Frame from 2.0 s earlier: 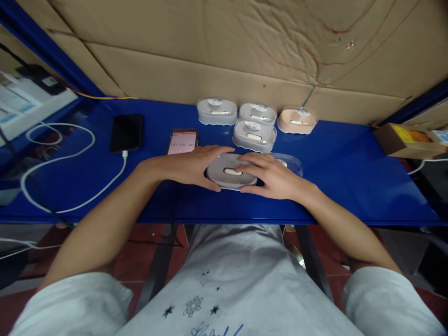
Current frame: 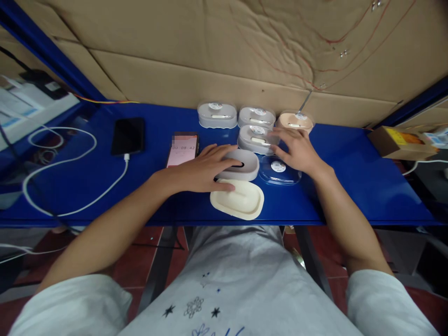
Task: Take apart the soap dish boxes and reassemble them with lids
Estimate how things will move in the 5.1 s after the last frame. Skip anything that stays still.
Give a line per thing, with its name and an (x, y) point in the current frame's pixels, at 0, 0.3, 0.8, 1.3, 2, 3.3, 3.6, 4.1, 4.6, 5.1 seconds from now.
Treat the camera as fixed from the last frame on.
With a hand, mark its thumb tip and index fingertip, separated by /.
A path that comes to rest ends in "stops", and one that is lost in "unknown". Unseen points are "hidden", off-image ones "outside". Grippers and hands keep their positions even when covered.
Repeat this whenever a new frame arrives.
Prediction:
gray slotted soap dish shell: (237, 165) (236, 164) (224, 162) (230, 166) (230, 159) (228, 158) (229, 159) stops
cream soap dish base: (237, 198) (237, 198) (237, 198) (234, 200) (239, 187) (224, 192) stops
clear soap dish lid: (280, 171) (280, 171) (259, 153) (235, 142) (221, 137) stops
gray slotted soap dish shell: (258, 140) (287, 143) (289, 140) (289, 140) (289, 140) (289, 140) (289, 140) (289, 140) (278, 152) (271, 150)
cream soap dish base: (258, 141) (287, 144) (289, 141) (289, 141) (289, 141) (289, 141) (289, 141) (283, 148) (278, 154) (272, 152)
clear soap dish lid: (258, 134) (287, 137) (289, 134) (289, 134) (289, 134) (289, 134) (289, 134) (289, 134) (278, 146) (277, 143)
left hand: (235, 190)/(240, 166) (231, 181)/(238, 165) (228, 184)/(236, 162) (225, 197)/(244, 168) (230, 181)/(240, 159) (233, 172)/(234, 153) (233, 168)/(235, 154) (238, 182)/(244, 161) (236, 181)/(245, 165) (242, 177)/(253, 151)
right hand: (273, 148)/(267, 136) (302, 141)/(297, 137) (265, 168)/(256, 154) (255, 151)/(247, 142) (253, 154)/(241, 145) (240, 205)/(228, 202) (256, 165)/(246, 165) (263, 155)/(256, 147) (270, 162)/(273, 133) (269, 162)/(270, 131)

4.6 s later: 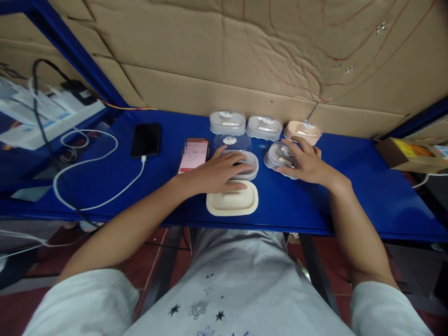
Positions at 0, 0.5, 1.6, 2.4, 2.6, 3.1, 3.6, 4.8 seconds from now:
gray slotted soap dish shell: (284, 160) (278, 157) (253, 159) (265, 153) (257, 158) (262, 148) (285, 164) (275, 170)
cream soap dish base: (284, 161) (279, 159) (254, 160) (260, 204) (260, 204) (266, 237) (285, 246) (279, 202)
clear soap dish lid: (284, 154) (283, 151) (279, 150) (274, 148) stops
left hand: (243, 185)/(252, 171) (249, 182)/(260, 157) (252, 182)/(250, 131) (255, 172)/(248, 133) (249, 162)/(238, 125) (262, 259)/(279, 261) (279, 269)/(293, 250) (230, 227)/(233, 215)
right hand: (277, 169)/(279, 141) (276, 169)/(278, 139) (273, 163)/(275, 145) (278, 172)/(262, 145) (260, 176)/(256, 149) (261, 166)/(261, 148) (285, 183)/(282, 161) (280, 212)/(268, 202)

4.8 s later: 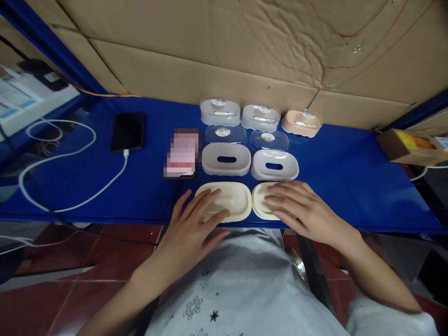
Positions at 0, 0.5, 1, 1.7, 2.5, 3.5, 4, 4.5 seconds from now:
gray slotted soap dish shell: (226, 159) (220, 160) (224, 197) (227, 196) (220, 198) (222, 139) stops
cream soap dish base: (224, 202) (223, 203) (225, 200) (226, 198) (220, 201) (222, 140) stops
clear soap dish lid: (225, 135) (225, 135) (225, 135) (226, 143) (218, 194) (221, 134) stops
gray slotted soap dish shell: (275, 165) (275, 165) (275, 165) (275, 165) (275, 165) (275, 165) (279, 166) (278, 199)
left hand: (224, 226)/(228, 213) (224, 221)/(221, 201) (222, 216)/(221, 197) (223, 215)/(223, 195) (220, 211)/(199, 181) (217, 211)/(219, 193) (244, 226)/(247, 204) (265, 221)/(265, 188)
right hand: (277, 210)/(265, 199) (234, 172)/(232, 169) (241, 218)/(232, 211) (231, 157)/(222, 131) (228, 218)/(212, 183) (232, 145)/(226, 116) (288, 183)/(278, 174) (293, 219)/(282, 210)

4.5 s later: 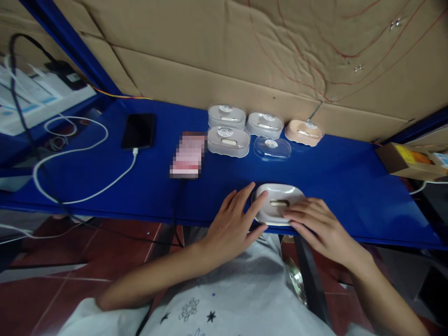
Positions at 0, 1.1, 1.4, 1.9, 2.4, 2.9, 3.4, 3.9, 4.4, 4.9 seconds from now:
gray slotted soap dish shell: (279, 203) (261, 200) (258, 195) (257, 194) (258, 188) (269, 147) stops
cream soap dish base: (279, 207) (261, 201) (258, 196) (257, 195) (258, 189) (269, 148) stops
clear soap dish lid: (272, 147) (273, 163) (260, 188) (257, 189) (258, 183) (270, 142) stops
left hand: (265, 225)/(266, 192) (248, 217)/(248, 192) (247, 212)/(235, 173) (246, 210)/(241, 174) (245, 207)/(239, 173) (243, 206)/(245, 185) (238, 202)/(241, 204) (237, 204)/(243, 205) (233, 179)/(242, 157) (220, 149)/(224, 134)
right hand: (292, 224)/(282, 215) (277, 179)/(272, 159) (270, 209)/(258, 181) (265, 214)/(254, 187) (268, 207)/(259, 180) (272, 159)/(273, 141) (313, 136)/(306, 143) (309, 140)/(300, 140) (282, 160)/(281, 167) (271, 166)/(269, 147)

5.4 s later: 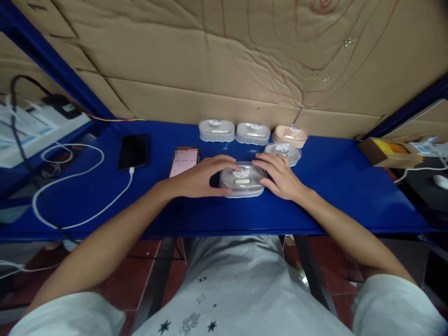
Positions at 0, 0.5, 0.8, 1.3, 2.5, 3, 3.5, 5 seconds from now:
gray slotted soap dish shell: (242, 181) (240, 182) (238, 182) (232, 168) stops
cream soap dish base: (242, 182) (240, 183) (239, 183) (236, 190) (231, 204) stops
clear soap dish lid: (242, 175) (223, 151) stops
gray slotted soap dish shell: (283, 155) (283, 155) (283, 155) (283, 155) (286, 167) (290, 175) (290, 175) (269, 159)
cream soap dish base: (283, 156) (283, 156) (283, 156) (283, 156) (286, 168) (290, 176) stops
clear soap dish lid: (283, 150) (283, 150) (283, 150) (283, 150) (286, 161) (275, 150) (268, 153) hidden
left hand: (232, 190)/(239, 170) (218, 163)/(220, 147) (224, 166)/(229, 150) (231, 180)/(232, 160) (232, 187)/(236, 172) (231, 185)/(234, 173) (231, 184)/(234, 172) (230, 185)/(233, 176)
right hand: (260, 181)/(252, 162) (249, 201)/(240, 185) (248, 199)/(238, 187) (250, 198)/(242, 183) (287, 176)/(283, 156) (273, 161)/(271, 145) (274, 159)/(273, 157) (268, 173)/(262, 171)

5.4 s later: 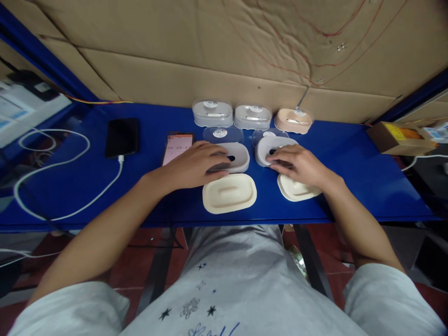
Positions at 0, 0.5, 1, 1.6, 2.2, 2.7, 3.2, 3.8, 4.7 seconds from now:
gray slotted soap dish shell: (229, 159) (229, 159) (229, 159) (229, 159) (217, 185) (222, 187) (222, 186) (213, 187) (219, 182)
cream soap dish base: (230, 193) (230, 193) (230, 193) (230, 192) (223, 201) (225, 188) (225, 188) (218, 189) (222, 184)
clear soap dish lid: (223, 136) (223, 136) (223, 136) (223, 136) (223, 136) (223, 136) (221, 141) (214, 181) (219, 179)
gray slotted soap dish shell: (275, 152) (271, 162) stops
cream soap dish base: (299, 187) (299, 187) (300, 192) (275, 194) stops
left hand: (228, 174)/(232, 165) (227, 173)/(230, 166) (227, 174)/(232, 164) (228, 222)/(229, 206) (210, 206)/(209, 187) (211, 208)/(218, 197) (211, 207)/(219, 191) (208, 202)/(193, 182) (211, 199)/(205, 179)
right hand: (271, 167)/(263, 164) (272, 175)/(265, 174) (301, 215)/(288, 196) (266, 188)/(251, 180) (234, 201)/(225, 195) (231, 179)/(219, 173) (229, 157)/(218, 133) (224, 206)/(212, 177) (284, 172)/(274, 153)

